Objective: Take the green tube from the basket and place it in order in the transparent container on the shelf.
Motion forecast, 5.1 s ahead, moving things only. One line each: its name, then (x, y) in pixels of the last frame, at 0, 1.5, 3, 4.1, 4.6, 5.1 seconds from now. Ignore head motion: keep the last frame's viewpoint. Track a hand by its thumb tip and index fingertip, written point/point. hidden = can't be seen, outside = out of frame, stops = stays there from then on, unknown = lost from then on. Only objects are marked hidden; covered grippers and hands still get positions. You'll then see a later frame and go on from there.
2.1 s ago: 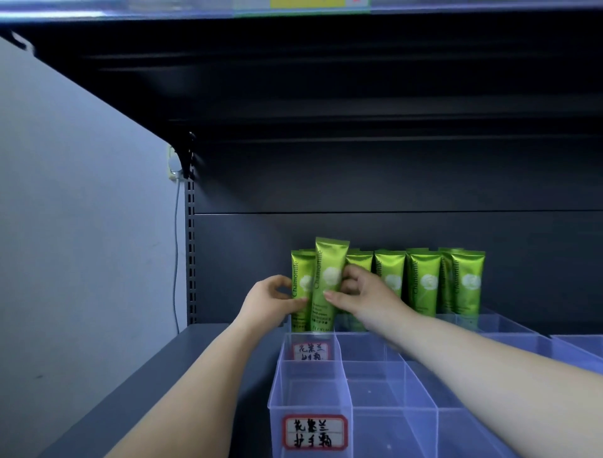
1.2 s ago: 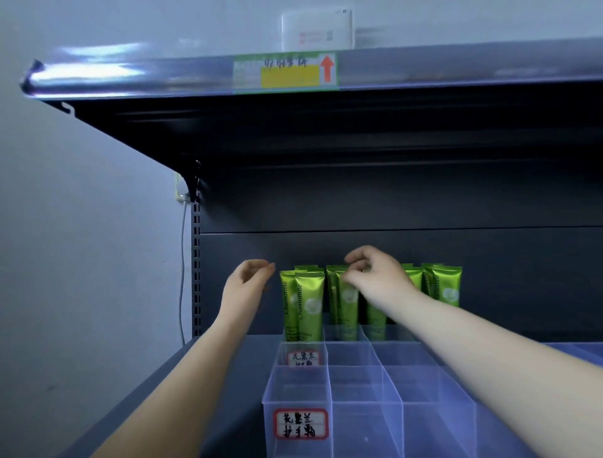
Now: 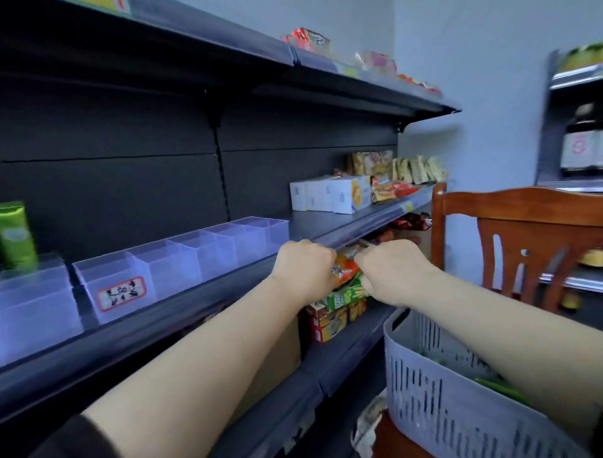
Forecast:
green tube with black cap: hidden (427, 376) (443, 345) (263, 168) outside outside
green tube with black cap: hidden (453, 368) (455, 357) (300, 184) (75, 164) outside
left hand: (329, 261)/(325, 260) (450, 361)/(442, 362) (439, 347)/(437, 350) (269, 193)/(272, 176) (28, 180)/(25, 157) outside
right hand: (357, 266)/(357, 260) (454, 379)/(466, 386) (443, 359)/(445, 361) (291, 196)/(289, 187) (66, 168)/(57, 171) outside

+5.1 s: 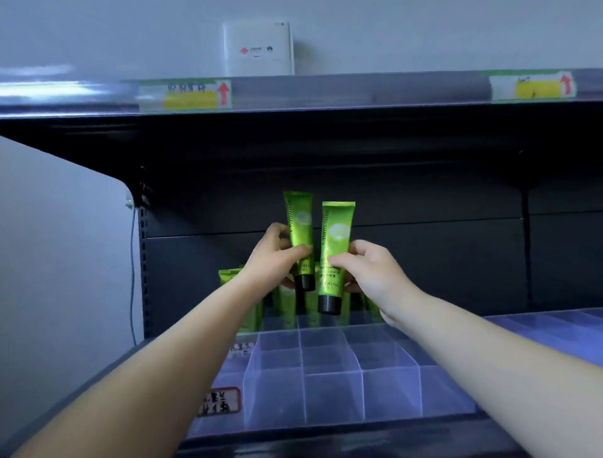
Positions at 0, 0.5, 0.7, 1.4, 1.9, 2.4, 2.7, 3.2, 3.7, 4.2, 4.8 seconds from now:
green tube with black cap: (301, 239) (278, 237) (281, 248) (272, 291) (272, 304) (277, 300) (275, 301) (270, 297) (267, 293) hidden hidden
green tube with black cap: (334, 257) (294, 269) (294, 274) (291, 285) (292, 284) (292, 280) (285, 295) (275, 301) (280, 297) (280, 297) hidden
left hand: (311, 245)/(295, 231) (285, 246)/(273, 227) (288, 256)/(280, 241) (289, 244)/(280, 260) (282, 274)/(280, 270) (278, 268)/(283, 265) (273, 266)/(280, 262) (267, 258)/(275, 259) (261, 245)/(269, 253) (382, 266)/(385, 274) outside
right hand: (327, 257)/(326, 260) (296, 268)/(296, 261) (294, 277)/(296, 268) (289, 295)/(295, 283) (290, 293)/(294, 281) (294, 286)/(298, 276) (284, 306)/(294, 300) (278, 313)/(293, 308) (296, 284)/(298, 275) (432, 269)/(442, 274) outside

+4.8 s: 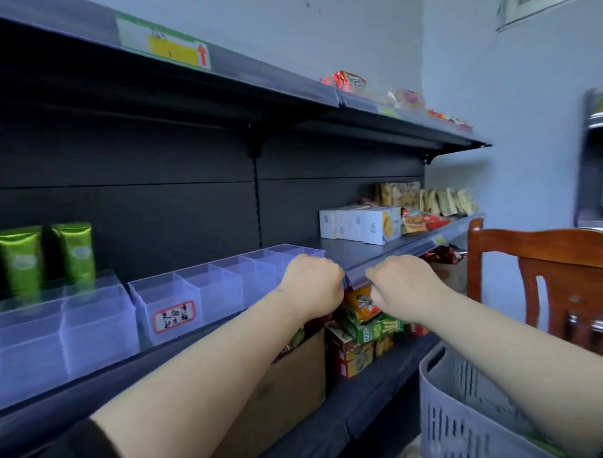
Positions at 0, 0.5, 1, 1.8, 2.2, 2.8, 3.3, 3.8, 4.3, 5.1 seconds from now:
green tube with black cap: hidden hidden hidden hidden hidden outside (523, 453) (502, 377) (412, 284) (112, 201)
green tube with black cap: hidden hidden hidden hidden hidden outside (561, 452) (558, 379) (439, 274) (174, 207)
left hand: (336, 275)/(331, 277) (431, 318)/(423, 320) (493, 367)/(487, 368) (533, 412)/(527, 412) outside/(537, 455) outside outside/(522, 443) (506, 374)/(502, 380) (406, 281)/(423, 289) (118, 216)/(123, 204)
right hand: (366, 278)/(371, 279) (479, 319)/(484, 325) (535, 369)/(547, 380) (569, 436)/(570, 429) outside/(581, 453) outside outside (545, 368)/(551, 391) (439, 271)/(427, 271) (166, 204)/(165, 197)

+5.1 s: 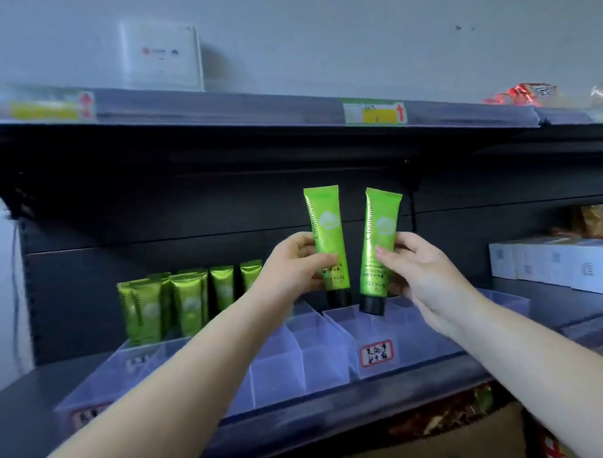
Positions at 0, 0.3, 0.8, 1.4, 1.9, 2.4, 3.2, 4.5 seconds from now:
green tube with black cap: (329, 246) (238, 240) (215, 248) (217, 266) (225, 283) (218, 303) (215, 302) hidden
green tube with black cap: (378, 250) (275, 246) (242, 251) (234, 276) (234, 290) (226, 301) (221, 305) (230, 305)
left hand: (334, 258)/(335, 247) (247, 246)/(244, 232) (223, 245)/(218, 237) (223, 257)/(215, 254) (227, 272)/(224, 269) (218, 264)/(225, 265) (213, 267)/(219, 267) (432, 306)/(432, 320)
right hand: (372, 248)/(369, 241) (279, 243)/(278, 234) (243, 251)/(246, 243) (232, 272)/(235, 265) (231, 292)/(232, 283) (225, 305)/(240, 294) (222, 306)/(235, 297) (501, 314)/(505, 318)

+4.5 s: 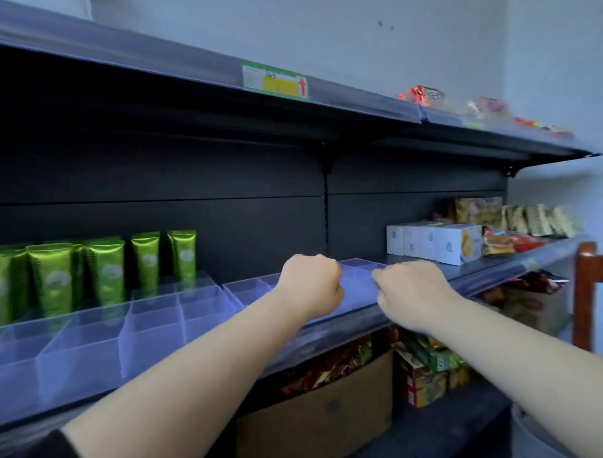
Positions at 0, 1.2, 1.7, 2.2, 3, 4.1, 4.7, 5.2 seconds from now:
green tube with black cap: hidden outside outside outside (597, 430) (370, 211) (162, 194) (156, 220)
green tube with black cap: hidden outside outside outside outside (427, 226) (199, 208) (175, 225)
left hand: (324, 275)/(322, 287) outside outside outside outside/(598, 432) (372, 213)/(367, 206) (178, 193)/(170, 178) (171, 215)/(163, 207)
right hand: (377, 280)/(380, 283) outside outside outside outside (414, 229)/(404, 220) (200, 213)/(197, 205) (180, 226)/(180, 221)

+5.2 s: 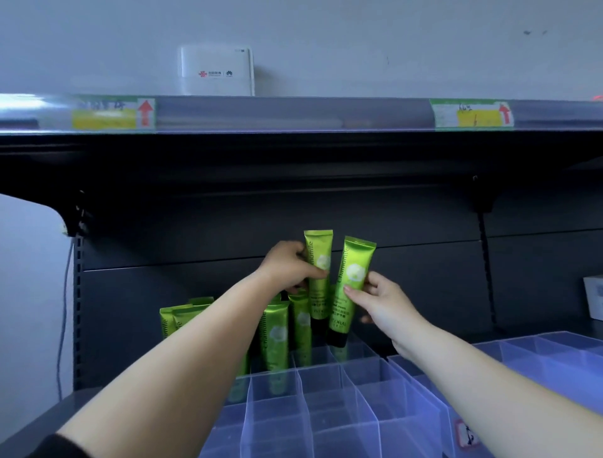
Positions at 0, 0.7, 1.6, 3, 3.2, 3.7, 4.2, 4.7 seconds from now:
green tube with black cap: (318, 280) (312, 295) (303, 329) (301, 324) (297, 327) hidden hidden hidden
green tube with black cap: (350, 290) (331, 320) (321, 336) (317, 337) (319, 333) (319, 333) hidden hidden
left hand: (329, 272)/(320, 263) (316, 286)/(313, 282) (307, 293)/(311, 295) (304, 276)/(305, 283) (311, 263)/(312, 264) (480, 295)/(478, 292) outside unknown
right hand: (341, 285)/(342, 280) (323, 325)/(323, 307) (316, 340)/(320, 325) (310, 334)/(322, 319) (333, 298)/(338, 281) (589, 302)/(599, 311) outside unknown

